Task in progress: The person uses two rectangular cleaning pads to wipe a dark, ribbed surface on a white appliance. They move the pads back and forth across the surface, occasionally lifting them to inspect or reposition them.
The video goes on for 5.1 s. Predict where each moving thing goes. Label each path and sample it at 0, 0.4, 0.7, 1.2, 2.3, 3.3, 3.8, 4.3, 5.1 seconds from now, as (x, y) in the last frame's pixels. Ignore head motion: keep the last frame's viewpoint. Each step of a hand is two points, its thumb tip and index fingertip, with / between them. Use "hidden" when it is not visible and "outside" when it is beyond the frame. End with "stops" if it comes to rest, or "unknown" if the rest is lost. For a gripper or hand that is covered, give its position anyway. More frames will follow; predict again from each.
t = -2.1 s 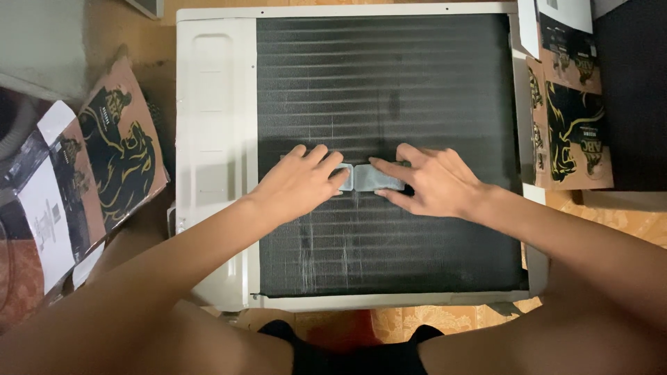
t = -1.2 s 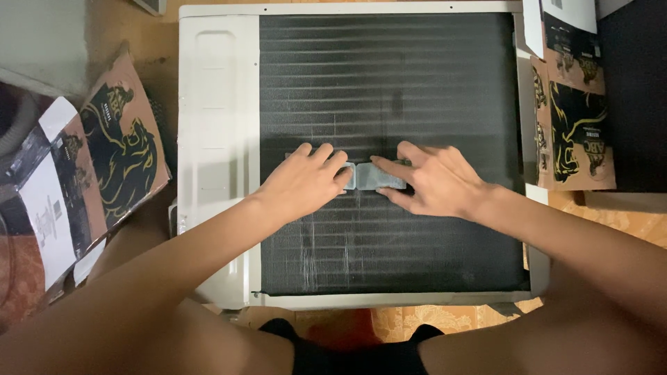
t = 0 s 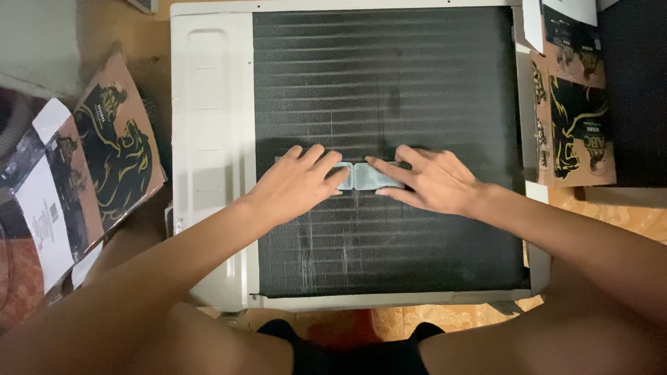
gray-blue pad with white end: (342, 176) (341, 176) (341, 175) (341, 175) (342, 176) (343, 153) (337, 159) (314, 126) (313, 128)
gray rectangular pad: (381, 176) (380, 176) (377, 175) (383, 163) (384, 168) (400, 144) (402, 149) (455, 106) (414, 155)
left hand: (334, 189)/(339, 173) (335, 190)/(339, 174) (335, 190)/(339, 173) (335, 190)/(341, 172) (334, 190)/(340, 173) (336, 169)/(343, 148) (334, 172)/(338, 156) (312, 144)/(313, 122) (310, 144)/(310, 123)
right hand: (382, 191)/(374, 165) (382, 192)/(373, 164) (379, 190)/(369, 163) (381, 180)/(375, 150) (382, 182)/(377, 154) (400, 161)/(400, 134) (404, 164)/(402, 137) (452, 125)/(458, 93) (415, 171)/(410, 145)

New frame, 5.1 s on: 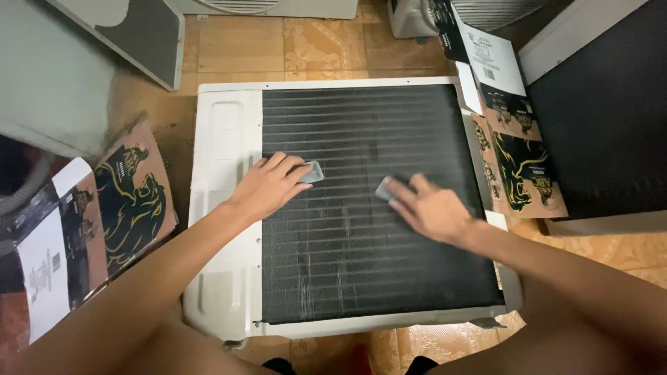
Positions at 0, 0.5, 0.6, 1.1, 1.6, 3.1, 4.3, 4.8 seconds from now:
gray-blue pad with white end: (310, 173) (324, 192) (322, 191) (318, 186) (326, 202) (325, 217) (330, 219) (332, 218)
gray rectangular pad: (392, 192) (394, 189) (374, 223) (425, 163) (385, 197) (360, 218) (370, 225) (359, 225)
left hand: (308, 185)/(307, 169) (322, 206)/(326, 189) (320, 204)/(326, 186) (315, 200)/(321, 181) (323, 214)/(332, 198) (326, 229)/(340, 215) (322, 227)/(334, 203) (318, 225)/(336, 207)
right hand: (393, 205)/(388, 184) (398, 202)/(390, 181) (380, 240)/(371, 220) (422, 175)/(423, 155) (389, 209)/(384, 186) (366, 232)/(361, 213) (376, 238)/(365, 219) (366, 238)/(354, 217)

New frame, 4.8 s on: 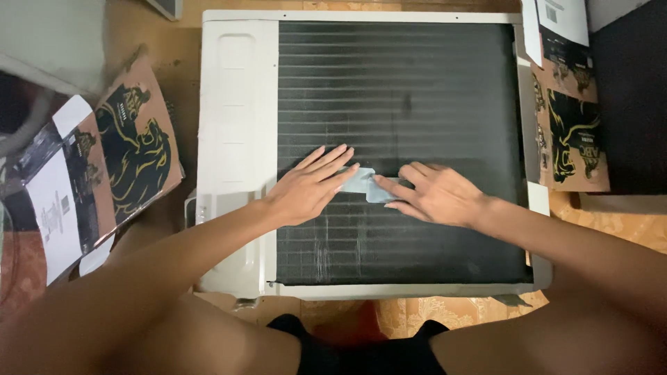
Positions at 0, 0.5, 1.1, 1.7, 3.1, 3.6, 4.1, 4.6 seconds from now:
gray-blue pad with white end: (354, 180) (354, 181) (358, 179) (347, 167) (320, 122) (313, 98) (317, 108) (314, 151)
gray rectangular pad: (385, 191) (377, 189) (382, 188) (423, 156) (474, 106) (477, 94) (469, 114) (472, 167)
left hand: (339, 187)/(360, 168) (339, 188)/(360, 168) (341, 186)/(362, 167) (338, 179)/(345, 149) (312, 123)/(306, 122) (291, 112)/(304, 102) (304, 129)/(311, 122) (309, 178)/(310, 169)
right hand: (392, 205)/(379, 181) (382, 203)/(374, 182) (388, 204)/(379, 180) (414, 177)/(418, 143) (496, 118)/(480, 90) (465, 126)/(487, 96) (473, 132)/(467, 122) (478, 182)/(470, 172)

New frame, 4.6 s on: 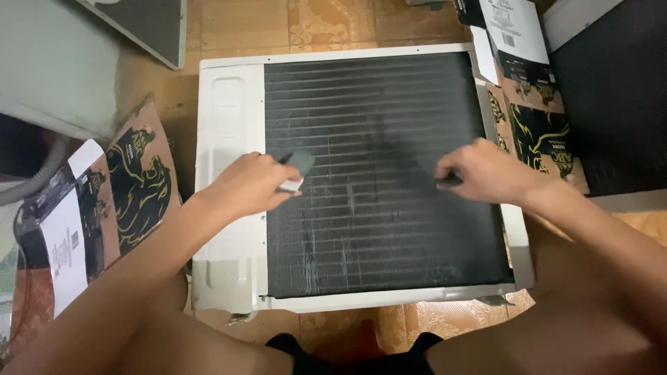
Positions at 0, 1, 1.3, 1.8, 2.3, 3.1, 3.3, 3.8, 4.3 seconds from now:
gray-blue pad with white end: (296, 170) (271, 120) (279, 136) (293, 172) (285, 222) (286, 223) (285, 224) (283, 184) (288, 148)
gray rectangular pad: (442, 175) (447, 127) (461, 195) (463, 188) (462, 132) (462, 218) (456, 223) (474, 135) (462, 133)
left hand: (292, 194)/(294, 186) (272, 132)/(276, 125) (273, 149)/(280, 147) (277, 172)/(271, 189) (295, 220)/(285, 215) (295, 208)/(275, 205) (296, 207)/(286, 206) (288, 169)/(285, 170) (294, 146)/(297, 143)
right hand: (448, 189)/(440, 180) (458, 149)/(444, 134) (460, 213)/(458, 206) (463, 191)/(461, 192) (465, 135)/(458, 129) (465, 221)/(465, 221) (456, 222)/(459, 224) (464, 146)/(464, 132) (453, 136)/(450, 131)

